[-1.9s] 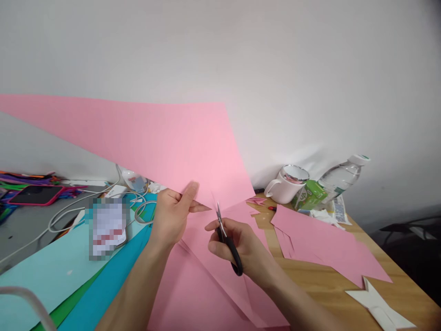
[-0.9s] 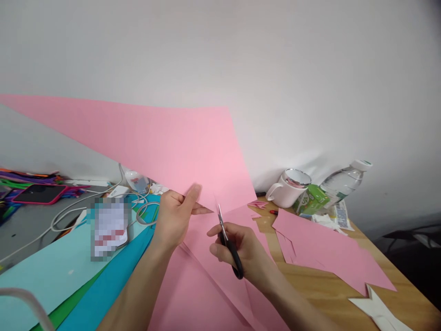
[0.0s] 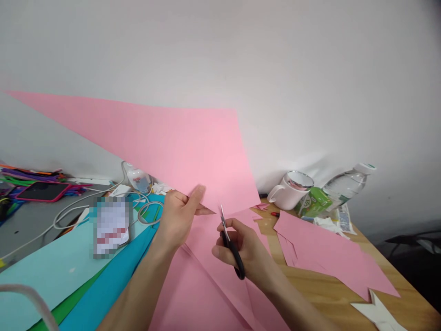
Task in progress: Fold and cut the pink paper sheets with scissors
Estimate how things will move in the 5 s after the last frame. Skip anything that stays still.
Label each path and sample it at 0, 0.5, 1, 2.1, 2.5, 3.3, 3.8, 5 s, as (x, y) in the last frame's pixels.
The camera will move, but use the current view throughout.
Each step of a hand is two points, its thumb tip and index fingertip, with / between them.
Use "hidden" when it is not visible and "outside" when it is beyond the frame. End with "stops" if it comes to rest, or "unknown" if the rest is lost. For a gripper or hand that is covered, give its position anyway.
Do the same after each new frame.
large pointed pink paper sheet: (185, 152) (185, 153) (184, 152) (188, 153) (187, 153) (176, 151) (215, 165) (199, 162)
black-handled scissors: (228, 242) (229, 240) (230, 239) (232, 239) (231, 237) (246, 228) (258, 229) (234, 242)
left hand: (207, 188)/(205, 218) (207, 189)/(190, 219) (207, 188)/(194, 222) (211, 190)/(215, 217) (211, 189)/(204, 222) (198, 185)/(193, 213) (233, 202)/(225, 234) (211, 189)/(204, 209)
right hand: (209, 254)/(218, 234) (211, 253)/(221, 235) (212, 247)/(221, 238) (213, 248)/(222, 235) (213, 248)/(224, 233) (223, 228)/(238, 220) (237, 218)/(247, 220) (215, 242)/(221, 233)

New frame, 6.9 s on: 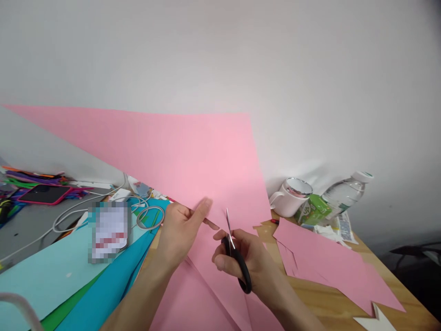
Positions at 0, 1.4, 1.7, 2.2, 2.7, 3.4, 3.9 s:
large pointed pink paper sheet: (193, 161) (199, 169) (192, 167) (193, 166) (189, 166) (197, 169) (199, 169)
left hand: (212, 202)/(205, 236) (206, 199)/(191, 236) (209, 199)/(203, 239) (210, 199)/(206, 238) (210, 201)/(201, 240) (215, 203)/(207, 246) (214, 204)/(212, 241)
right hand: (210, 266)/(217, 241) (216, 268)/(216, 244) (216, 258)/(218, 242) (216, 256)/(213, 243) (218, 251)/(215, 242) (221, 255)/(230, 248) (221, 253)/(227, 245)

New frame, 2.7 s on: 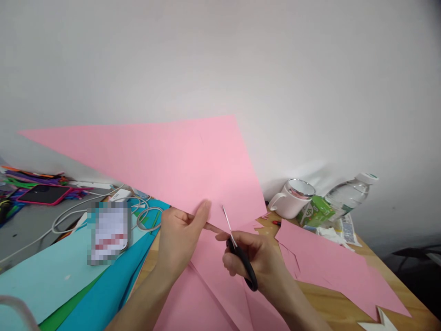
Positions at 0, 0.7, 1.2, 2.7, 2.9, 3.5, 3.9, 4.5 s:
large pointed pink paper sheet: (191, 167) (199, 170) (200, 170) (213, 191) (215, 187) (200, 178) (197, 180) (197, 180)
left hand: (212, 203)/(203, 244) (217, 206)/(209, 250) (216, 206)/(214, 245) (217, 206)/(217, 221) (218, 205)/(218, 219) (214, 205)/(215, 213) (213, 206)/(213, 215) (213, 208)/(213, 222)
right hand: (220, 256)/(217, 246) (223, 259)/(232, 252) (223, 257)/(229, 249) (223, 259)/(233, 253) (220, 261)/(225, 252) (221, 256)/(226, 249) (223, 257)/(232, 258) (226, 258)/(242, 265)

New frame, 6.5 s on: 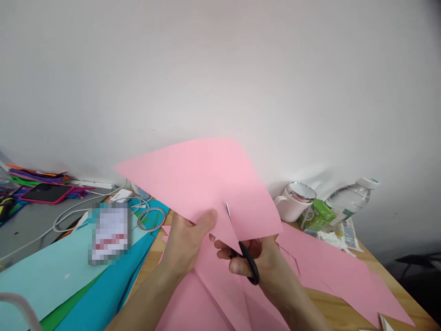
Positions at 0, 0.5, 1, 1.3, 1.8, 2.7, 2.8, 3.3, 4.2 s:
large pointed pink paper sheet: (206, 186) (208, 186) (209, 187) (209, 186) (209, 186) (211, 187) (211, 187) (211, 185) (214, 189)
left hand: (215, 210)/(208, 209) (215, 213)/(214, 222) (219, 214)/(216, 226) (220, 213)/(217, 221) (221, 213)/(217, 225) (223, 217)/(218, 220) (222, 217)/(217, 224) (225, 218)/(218, 229) (229, 222)/(222, 227)
right hand: (226, 260)/(226, 233) (224, 255)/(234, 235) (221, 259)/(230, 234) (220, 260)/(228, 233) (221, 261)/(229, 244) (225, 251)/(225, 232) (226, 250)/(226, 234) (226, 248)/(226, 222) (228, 243)/(227, 214)

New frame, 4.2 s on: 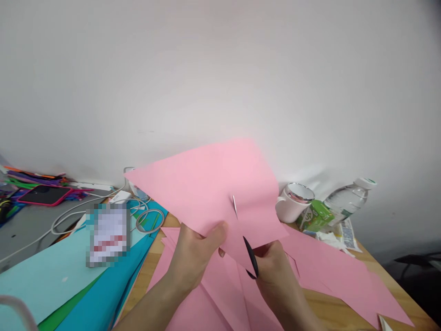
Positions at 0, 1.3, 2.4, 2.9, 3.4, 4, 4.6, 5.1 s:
large pointed pink paper sheet: (214, 190) (203, 187) (205, 188) (205, 189) (203, 189) (207, 190) stops
left hand: (229, 224)/(222, 229) (210, 204)/(193, 184) (213, 205)/(188, 179) (213, 206)/(186, 179) (212, 206)/(184, 178) (218, 212)/(195, 183) (218, 211)/(195, 182) (220, 215)/(197, 188)
right hand: (227, 244)/(227, 215) (226, 247)/(228, 213) (225, 252)/(229, 212) (226, 249)/(228, 214) (228, 247)/(229, 230) (231, 245)/(231, 236) (231, 243)/(231, 231) (232, 245)/(233, 221)

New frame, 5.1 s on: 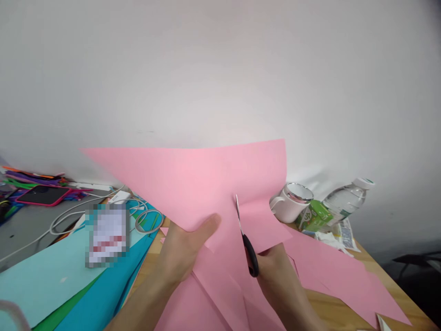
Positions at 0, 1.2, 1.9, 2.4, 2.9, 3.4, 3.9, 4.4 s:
large pointed pink paper sheet: (209, 190) (209, 191) (216, 193) (215, 192) (215, 192) (215, 192) (215, 193) (223, 195)
black-handled scissors: (244, 236) (244, 236) (249, 235) (249, 234) (248, 232) (248, 231) (249, 231) (255, 231)
left hand: (219, 214)/(197, 188) (220, 213)/(200, 189) (226, 218)/(217, 196) (226, 216)/(216, 195) (226, 216)/(216, 195) (225, 216)/(214, 194) (226, 215)/(213, 193) (233, 222)/(220, 193)
right hand: (231, 245)/(232, 221) (237, 241)/(235, 244) (233, 248)/(234, 221) (233, 244)/(235, 218) (233, 240)/(237, 232) (234, 237)/(237, 212) (237, 242)/(241, 224) (239, 244)/(241, 215)

